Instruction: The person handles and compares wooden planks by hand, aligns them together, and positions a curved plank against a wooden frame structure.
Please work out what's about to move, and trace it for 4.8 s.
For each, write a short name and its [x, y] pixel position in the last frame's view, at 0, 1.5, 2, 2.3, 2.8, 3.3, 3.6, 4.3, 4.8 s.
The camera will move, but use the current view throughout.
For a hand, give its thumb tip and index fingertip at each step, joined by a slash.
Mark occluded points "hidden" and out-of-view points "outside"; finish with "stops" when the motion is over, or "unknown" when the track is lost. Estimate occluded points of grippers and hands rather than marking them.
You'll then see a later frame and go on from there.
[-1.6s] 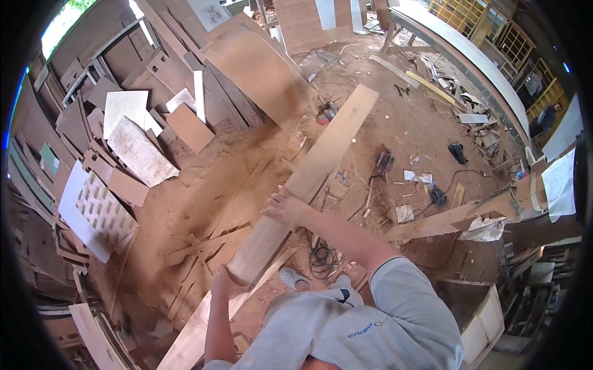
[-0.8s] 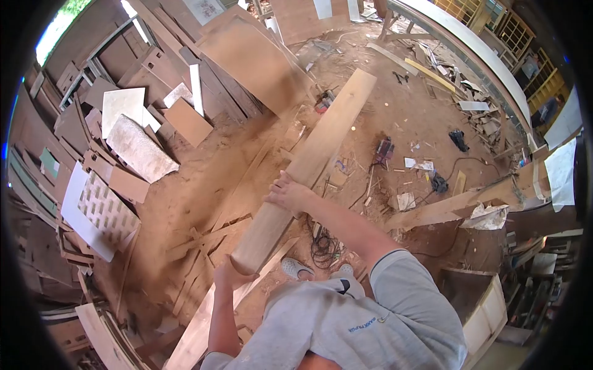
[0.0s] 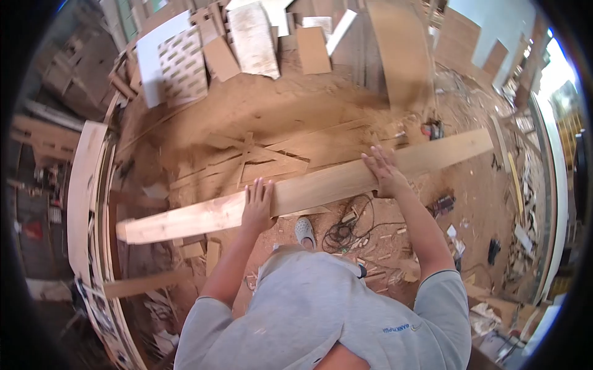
long pale wooden plank: [310, 190] [236, 211] [237, 212] [240, 213] [240, 215] [277, 205] [314, 180] [383, 164] [383, 164]
left hand: [277, 218]/[269, 181] [135, 247]/[129, 242] [130, 247]/[127, 240] [129, 247]/[127, 239] [129, 247]/[127, 241] [144, 226]/[136, 215] [236, 212]/[235, 198] [378, 171]/[377, 153] [457, 150]/[452, 136]
right hand: [381, 186]/[365, 154] [186, 237]/[169, 208] [186, 237]/[170, 209] [184, 237]/[169, 209] [185, 236]/[170, 209] [206, 224]/[207, 196] [298, 226]/[320, 208] [434, 183]/[439, 185] [477, 163]/[475, 170]

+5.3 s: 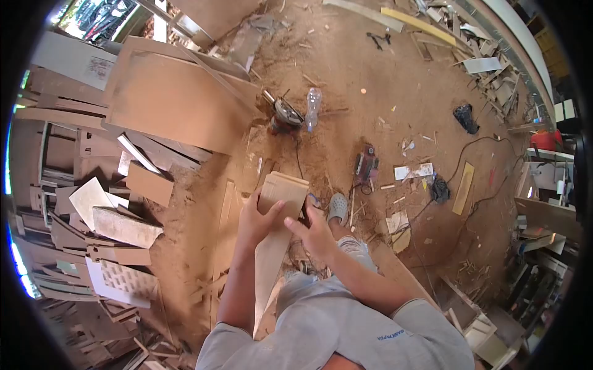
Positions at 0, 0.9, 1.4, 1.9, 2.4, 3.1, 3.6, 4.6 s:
long pale wooden plank: [270, 259] [273, 279] [265, 280] [269, 283] [274, 267] [277, 282] [278, 286] [252, 314]
left hand: [282, 204]/[265, 190] [282, 195]/[266, 182] [282, 197]/[267, 183] [282, 196]/[268, 184] [283, 198]/[265, 185] [251, 263]/[241, 257] [248, 265]/[242, 258] [236, 353]/[239, 352]
right hand: [288, 220]/[299, 194] [294, 222]/[303, 191] [299, 224]/[304, 192] [297, 224]/[301, 193] [296, 216]/[296, 194] [291, 192]/[294, 182] [300, 186]/[301, 184] [224, 348]/[209, 341]

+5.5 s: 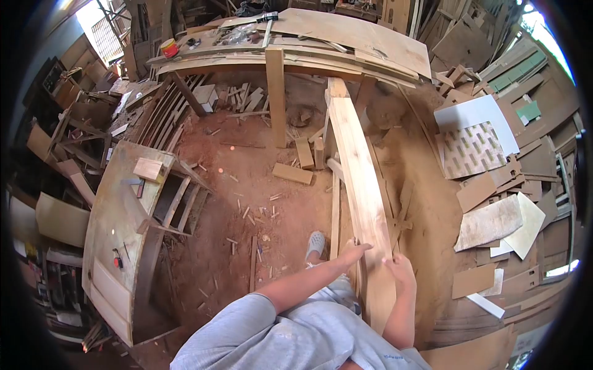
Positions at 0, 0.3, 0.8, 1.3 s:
long pale wooden plank: [373, 231] [364, 182] [360, 169] [352, 150]
left hand: [372, 245]/[362, 240] [362, 173]/[351, 170] [351, 140]/[336, 140] [341, 106]/[330, 110]
right hand: [383, 262]/[388, 259] [373, 185]/[380, 184] [360, 150]/[366, 157] [349, 117]/[352, 124]

